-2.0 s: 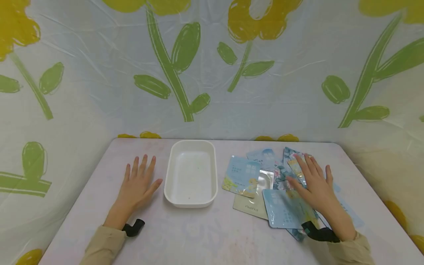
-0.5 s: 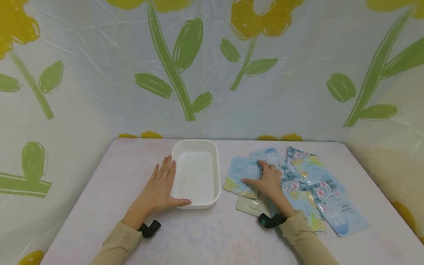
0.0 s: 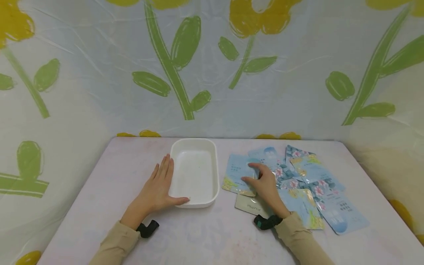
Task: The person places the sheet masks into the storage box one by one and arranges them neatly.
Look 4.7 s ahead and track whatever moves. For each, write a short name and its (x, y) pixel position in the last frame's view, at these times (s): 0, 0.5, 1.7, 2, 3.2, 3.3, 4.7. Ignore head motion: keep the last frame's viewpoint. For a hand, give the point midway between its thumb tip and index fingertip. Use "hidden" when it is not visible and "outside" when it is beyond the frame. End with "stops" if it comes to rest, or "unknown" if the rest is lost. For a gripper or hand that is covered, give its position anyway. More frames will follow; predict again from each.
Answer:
blue sheet mask with yellow flowers: (241, 174) (244, 173) (233, 152) (219, 147) (195, 172) (194, 172) (188, 178)
right hand: (252, 172) (257, 167) (251, 145) (237, 141) (210, 162) (209, 163) (202, 176)

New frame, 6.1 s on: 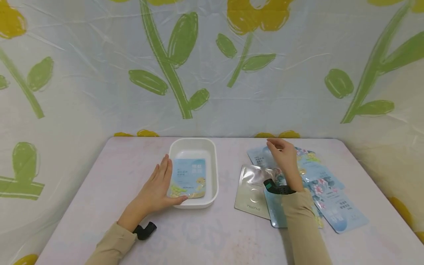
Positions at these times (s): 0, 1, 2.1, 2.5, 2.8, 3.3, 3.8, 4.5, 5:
blue sheet mask with pink lotus flowers: (266, 161) (266, 160) (273, 159) (279, 152) (281, 148) (270, 145) (254, 139) (225, 143) (206, 154)
right hand: (275, 142) (277, 156) (287, 152) (298, 147) (301, 146) (289, 143) (274, 135) (245, 139) (225, 150)

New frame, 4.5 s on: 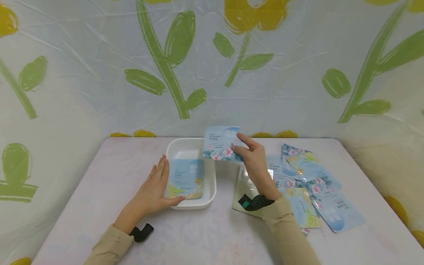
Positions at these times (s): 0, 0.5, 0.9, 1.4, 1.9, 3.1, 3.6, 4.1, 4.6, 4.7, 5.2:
blue sheet mask with pink lotus flowers: (223, 144) (203, 154) (194, 165) (189, 173) (186, 175) (185, 178) stops
right hand: (243, 139) (223, 150) (212, 160) (206, 166) (204, 173) (203, 168) (208, 159) (228, 146) (262, 137) (269, 135) (306, 138)

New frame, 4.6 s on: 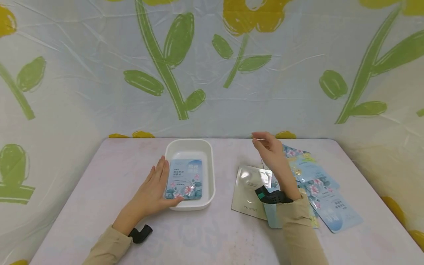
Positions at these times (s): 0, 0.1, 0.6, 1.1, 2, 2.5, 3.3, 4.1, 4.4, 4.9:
blue sheet mask with yellow flowers: (313, 172) (313, 172) (313, 172) (313, 172) (308, 170) (307, 169) (307, 158) (294, 149) (288, 146) (271, 141)
right hand: (261, 137) (267, 136) (304, 138) (323, 153) (320, 168) (322, 167) (327, 151) (319, 142) (313, 140) (293, 137)

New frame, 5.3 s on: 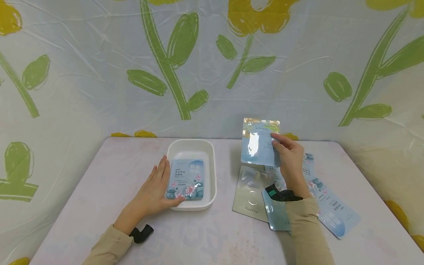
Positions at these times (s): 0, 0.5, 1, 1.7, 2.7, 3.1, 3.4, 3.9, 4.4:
blue sheet mask with yellow flowers: (261, 142) (238, 142) (212, 146) (190, 166) (184, 176) stops
right hand: (280, 137) (257, 138) (234, 147) (209, 164) (200, 173) (200, 169) (202, 166) (209, 161) (234, 154)

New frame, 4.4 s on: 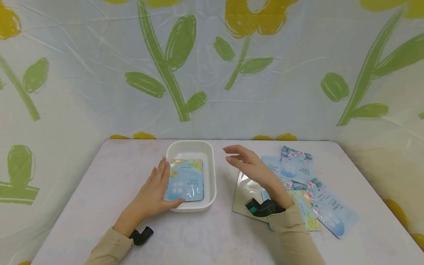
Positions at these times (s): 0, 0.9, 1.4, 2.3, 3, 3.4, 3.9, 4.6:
blue sheet mask with pink lotus flowers: (297, 164) (297, 164) (297, 164) (296, 164) (294, 163) (288, 159) (279, 160) (271, 156)
right hand: (233, 155) (306, 136) (314, 154) (309, 168) (308, 161) (306, 157) (299, 157) (291, 152)

